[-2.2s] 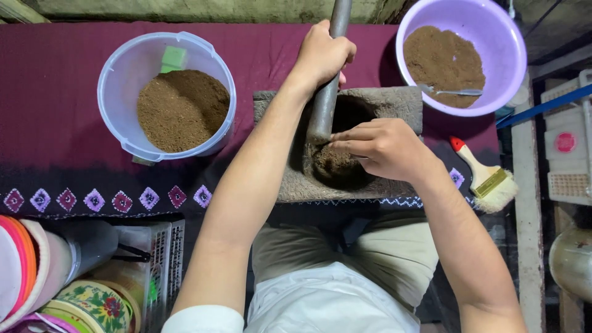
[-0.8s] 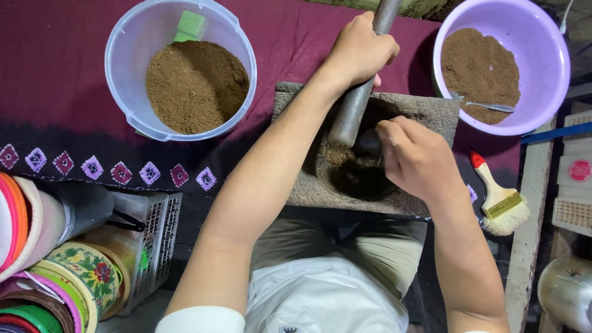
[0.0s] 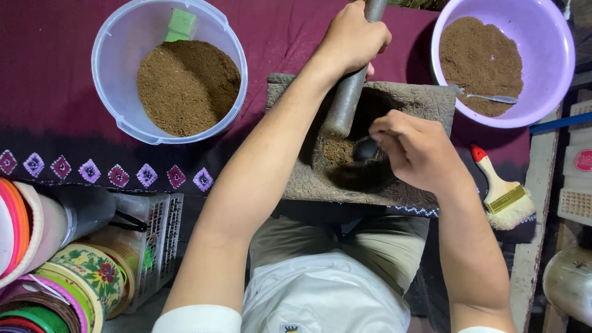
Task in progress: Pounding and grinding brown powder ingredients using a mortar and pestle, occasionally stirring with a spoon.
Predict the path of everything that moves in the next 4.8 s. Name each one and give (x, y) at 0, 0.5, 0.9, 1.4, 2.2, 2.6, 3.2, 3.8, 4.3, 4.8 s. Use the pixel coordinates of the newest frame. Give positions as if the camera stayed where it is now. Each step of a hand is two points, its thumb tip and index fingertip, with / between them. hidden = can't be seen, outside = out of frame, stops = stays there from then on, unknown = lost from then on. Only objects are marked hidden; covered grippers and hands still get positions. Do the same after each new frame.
left hand: (380, 43)/(376, 33) (380, 44)/(375, 35) (380, 44)/(376, 35) (381, 45)/(377, 35) (382, 50)/(376, 41) (381, 52)/(371, 39) (379, 52)/(368, 46) stops
right hand: (381, 131)/(375, 134) (374, 134)/(372, 134) (369, 147)/(352, 140) (367, 163)/(338, 155) (377, 165)/(342, 152) (377, 139)/(368, 133) (392, 153)/(360, 138) (372, 141)/(363, 136) (383, 131)/(366, 127) (383, 132)/(371, 129)

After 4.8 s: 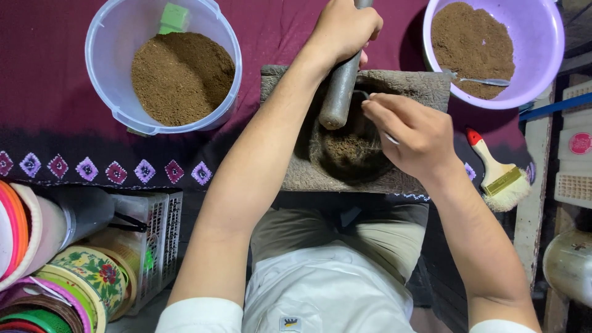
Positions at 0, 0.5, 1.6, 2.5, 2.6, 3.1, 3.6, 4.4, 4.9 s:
metal spoon: (377, 118) hidden (370, 128) (369, 129) (377, 123) (374, 122) (372, 124) (369, 139) (375, 128)
right hand: (378, 110)/(367, 108) (384, 126)/(364, 121) (386, 127)/(364, 113) (355, 123)/(355, 120) (381, 114)/(365, 103) (379, 109)/(376, 109) (390, 125)/(370, 111) (368, 131)/(352, 125) (371, 120)/(364, 109)

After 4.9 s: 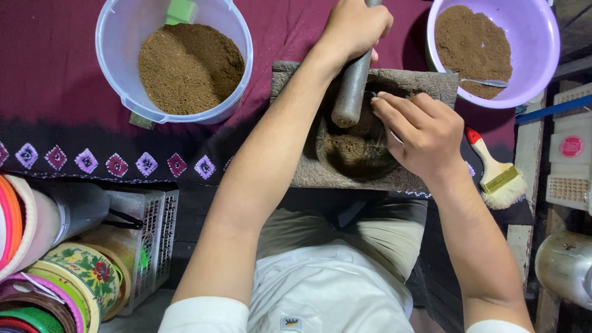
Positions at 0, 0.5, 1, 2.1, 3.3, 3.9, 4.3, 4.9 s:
metal spoon: (386, 120) (383, 118) (381, 116) (384, 117) (379, 126) (377, 144) (375, 140) (376, 133)
right hand: (382, 112)/(375, 101) (381, 112)/(373, 111) (397, 117)/(376, 100) (392, 119)/(379, 101) (387, 117)/(384, 122) (383, 131)/(382, 137) (380, 130)/(384, 134) (388, 131)/(367, 114)

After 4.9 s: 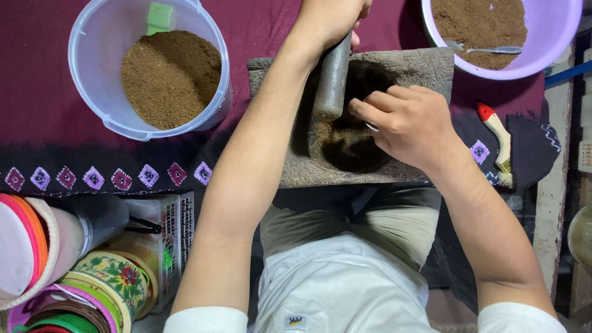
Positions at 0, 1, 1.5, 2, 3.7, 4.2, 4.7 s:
right hand: (382, 121)/(356, 106) (362, 111)/(352, 108) (371, 111)/(371, 112) (359, 115)/(359, 115) (372, 117)/(360, 110) (359, 101)/(356, 97) (356, 115)/(367, 121)

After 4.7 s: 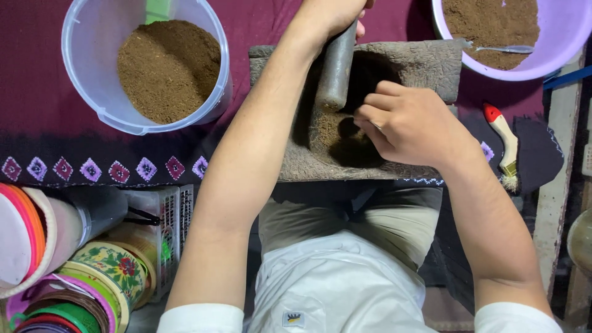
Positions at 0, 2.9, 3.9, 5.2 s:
gray cylindrical pestle: (342, 33) (349, 22) (343, 20) (343, 30)
metal spoon: (363, 125) hidden (366, 110) (381, 120)
left hand: (362, 0)/(370, 6) outside/(366, 1) (370, 4)/(363, 4) (371, 9)/outside
right hand: (359, 116)/(371, 123) (356, 108)/(345, 105) (376, 107)/(378, 111) (375, 102)/(372, 93)

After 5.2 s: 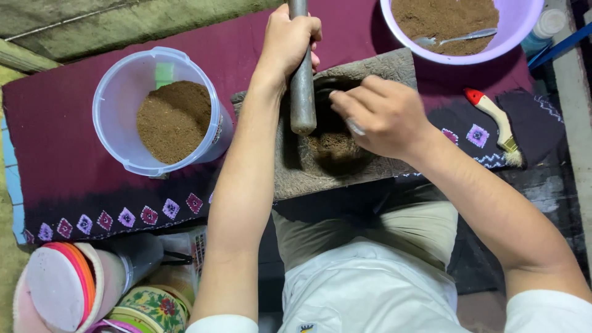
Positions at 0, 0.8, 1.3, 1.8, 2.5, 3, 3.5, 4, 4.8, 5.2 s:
gray cylindrical pestle: (300, 57) (300, 48) (299, 44) (296, 40) (322, 72) (327, 99) (339, 144) (330, 195) (320, 222) (354, 165)
metal spoon: (352, 122) (342, 120) (383, 78) (467, 36) (435, 68) stops
left hand: (316, 36)/(308, 25) (315, 28)/(311, 26) outside/(308, 13) outside/(303, 2) outside/(327, 4) (360, 17)/(342, 58) (368, 94)/(358, 129) (362, 149)/(345, 194) (342, 197)/(315, 247) (385, 148)/(361, 174)
right hand: (338, 108)/(333, 101) (351, 126)/(348, 122) (396, 70)/(387, 78) (469, 34)/(473, 18) (352, 49)/(351, 57) (349, 77)/(363, 79) (350, 87)/(361, 81) (340, 83)/(362, 84) (337, 82)/(362, 82) (337, 78)/(363, 79)

